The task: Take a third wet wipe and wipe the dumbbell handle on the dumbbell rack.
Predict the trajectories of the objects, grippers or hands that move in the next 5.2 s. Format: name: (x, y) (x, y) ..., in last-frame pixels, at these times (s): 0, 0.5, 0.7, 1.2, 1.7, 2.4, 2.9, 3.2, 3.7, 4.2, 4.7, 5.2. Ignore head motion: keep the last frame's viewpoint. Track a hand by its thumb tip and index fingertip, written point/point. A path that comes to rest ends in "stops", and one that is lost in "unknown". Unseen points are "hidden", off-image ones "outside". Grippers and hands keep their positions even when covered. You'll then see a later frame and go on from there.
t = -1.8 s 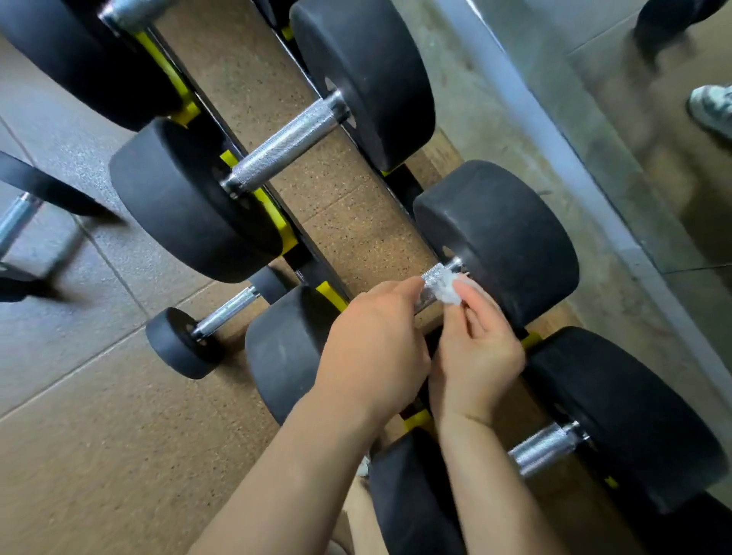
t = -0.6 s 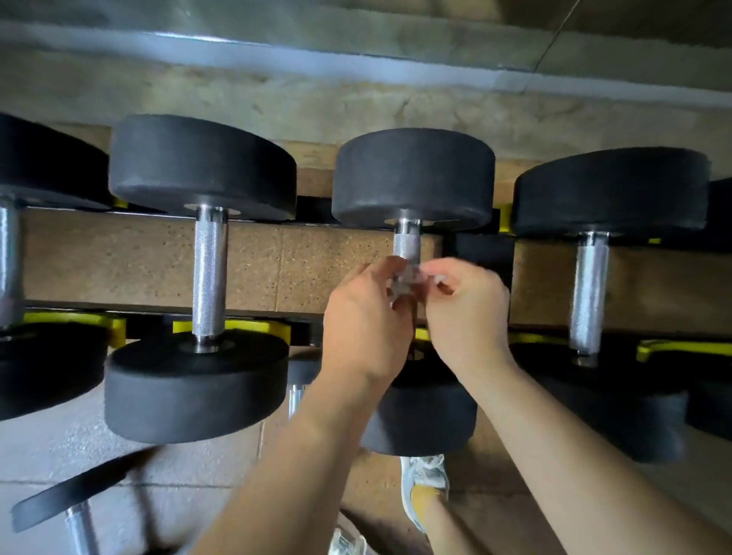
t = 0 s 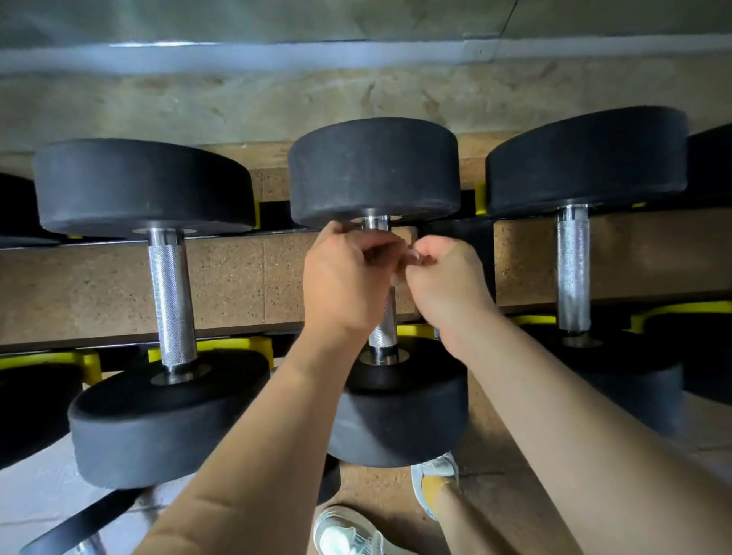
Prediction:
white wet wipe: (408, 256) (395, 323) (359, 312) (384, 285) (389, 261) (373, 352) (386, 351) (367, 345) (368, 345) (368, 345) (369, 345) (366, 312)
left hand: (401, 240)/(403, 234) (375, 319)/(384, 320) (337, 312)/(345, 305) (373, 290)/(376, 287) (380, 254)/(378, 253) (359, 340)/(362, 335) (382, 350)/(366, 340) (347, 359)/(350, 324) (414, 404)/(298, 355) (416, 408)/(306, 357) (417, 408)/(308, 354) (369, 407)/(297, 352)
right hand: (407, 265)/(393, 269) (415, 327)/(408, 336) (371, 312)/(370, 324) (392, 297)/(386, 281) (397, 270)/(400, 246) (375, 351)/(373, 359) (401, 339)/(425, 348) (350, 342)/(387, 333) (380, 347)/(384, 341) (352, 347)/(341, 355) (399, 350)/(387, 358) (376, 294)/(362, 307)

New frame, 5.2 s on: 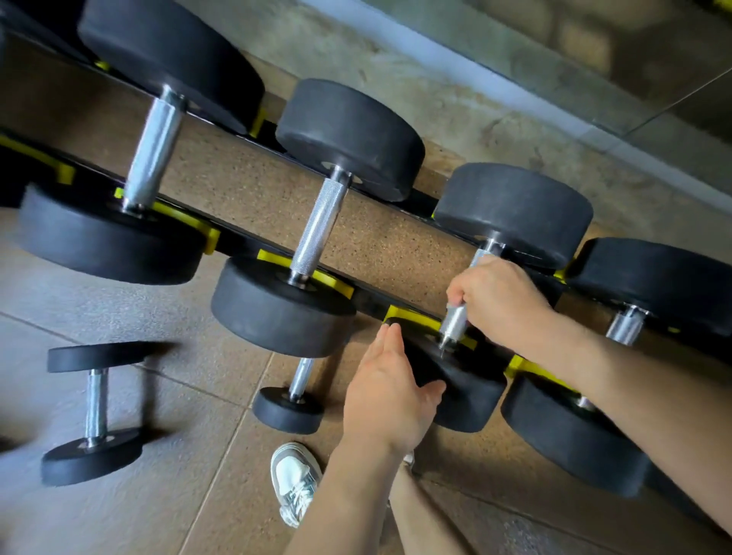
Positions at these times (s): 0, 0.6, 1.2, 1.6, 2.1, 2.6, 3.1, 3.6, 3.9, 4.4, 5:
white wet wipe: (454, 307) (390, 319) (292, 279) (311, 274) (288, 257) (321, 212) (307, 221) (314, 220) (332, 193) (333, 182) (359, 197)
left hand: (440, 374)/(396, 309) (372, 317)/(383, 317) (257, 277)/(263, 273) (262, 262)/(286, 309) (280, 239)/(286, 249) (289, 252)/(295, 236) (289, 241)/(290, 241) (303, 236)/(319, 215) (338, 192)/(323, 202) (349, 195)/(313, 196) (340, 186)/(342, 178)
right hand: (470, 298)/(452, 301) (393, 317)/(378, 294) (323, 288)/(318, 277) (325, 258)/(311, 252) (292, 223)/(297, 219) (322, 206)/(312, 194) (304, 214)/(303, 222) (316, 202)/(321, 210) (334, 183)/(345, 191) (353, 198)/(321, 178) (358, 200)/(335, 203)

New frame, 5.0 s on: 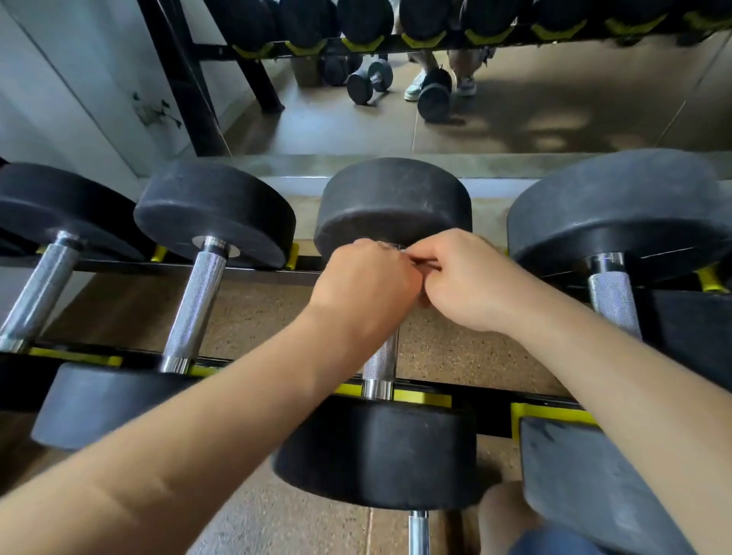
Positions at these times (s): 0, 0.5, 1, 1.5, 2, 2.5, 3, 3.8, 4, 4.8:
white wet wipe: (419, 264) (397, 279) (374, 310) (367, 330) (363, 298) (369, 296) (381, 281) (398, 269) (392, 258) (417, 253)
left hand: (394, 257)/(393, 256) (390, 278)/(383, 272) (366, 333)/(368, 315) (383, 394)/(353, 331) (388, 452)/(349, 320) (443, 473)/(420, 366) (453, 535)/(443, 406) (392, 261)/(391, 258) (374, 245)/(366, 268) (375, 276)/(386, 271)
right hand: (419, 267)/(394, 281) (390, 273)/(384, 280) (370, 298)/(362, 307) (374, 331)/(372, 341) (375, 293)/(370, 303) (386, 297)/(376, 301) (388, 292)/(394, 301) (403, 252)/(404, 260) (403, 248)/(402, 267) (418, 251)/(401, 258)

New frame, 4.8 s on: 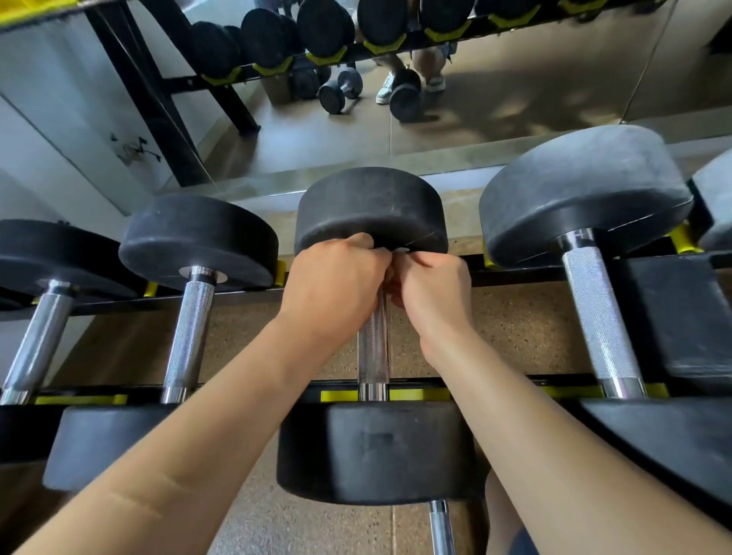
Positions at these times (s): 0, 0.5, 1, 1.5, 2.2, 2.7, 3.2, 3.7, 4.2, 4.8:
white wet wipe: (397, 254) (396, 279) (395, 305) (393, 277) (388, 323) (358, 354) (362, 322) (379, 342) (360, 309) (360, 309)
left hand: (360, 281)/(370, 274) (384, 283)/(394, 282) (387, 289)/(389, 292) (383, 257)/(385, 262) (383, 341)/(376, 336) (368, 358)/(361, 353) (357, 327)/(350, 318) (366, 290)/(360, 298) (360, 341)/(358, 310) (350, 334)/(354, 325)
right hand: (399, 251)/(384, 261) (396, 275)/(388, 288) (388, 301)/(386, 293) (399, 277)/(387, 277) (382, 320)/(380, 324) (352, 364)/(363, 360) (361, 315)/(358, 318) (383, 335)/(373, 351) (352, 295)/(352, 295) (373, 302)/(362, 314)

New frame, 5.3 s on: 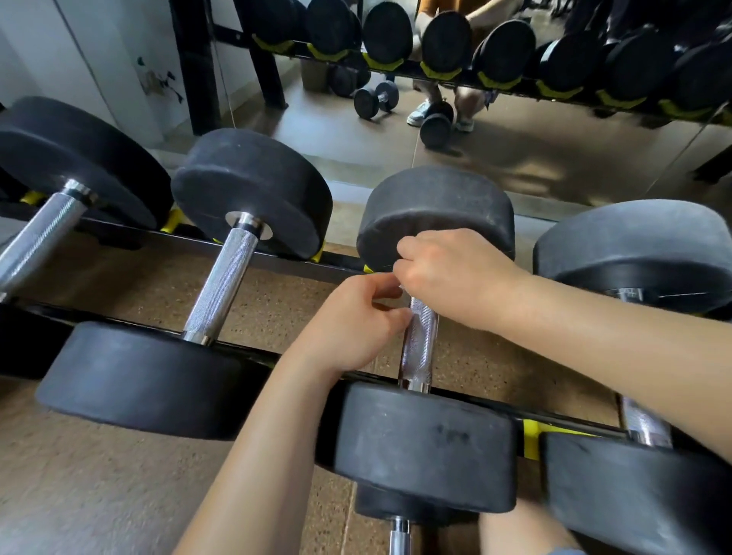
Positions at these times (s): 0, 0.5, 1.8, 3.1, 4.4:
white wet wipe: (418, 291) (421, 276) (427, 281) (413, 312) (450, 328)
left hand: (413, 315)/(421, 292) (416, 300)/(438, 284) (423, 292)/(418, 292) (408, 312)/(415, 292) (466, 308)/(437, 311)
right hand: (428, 281)/(426, 287) (426, 283)/(412, 280) (417, 285)/(413, 279) (419, 308)/(399, 315) (483, 413)/(497, 415)

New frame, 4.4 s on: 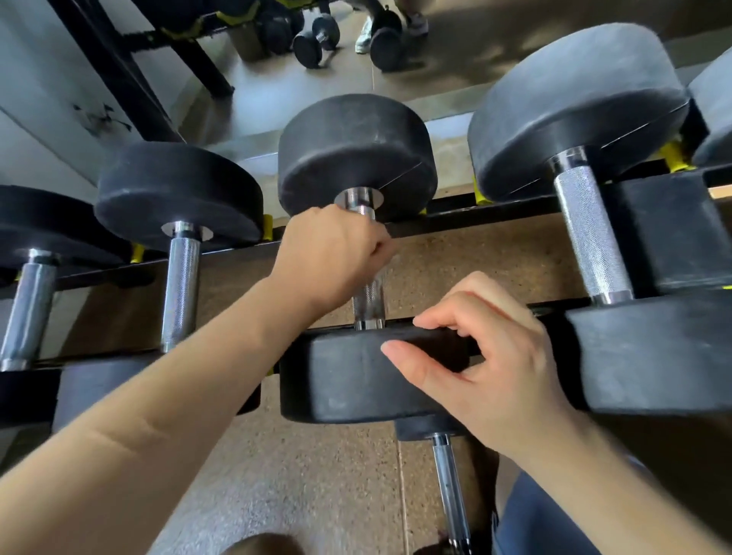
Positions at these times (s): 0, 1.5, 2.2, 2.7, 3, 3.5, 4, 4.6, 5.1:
white wet wipe: (391, 259) (359, 215) (360, 233) (364, 246) (365, 206) (368, 224) (378, 316) (375, 303) (364, 275)
left hand: (396, 235)/(377, 247) (350, 215)/(363, 237) (370, 245)/(362, 234) (358, 269)/(361, 230) (361, 256)/(363, 209) (348, 253)/(365, 218) (331, 259)/(370, 242) (370, 308)/(355, 289) (343, 284)/(338, 285)
right hand: (393, 331)/(428, 327) (373, 205)/(356, 198) (372, 228)/(360, 210) (349, 266)/(362, 251) (379, 197)/(371, 203) (379, 218)/(370, 234) (389, 314)/(375, 313) (388, 286)/(389, 297) (383, 254)/(383, 252)

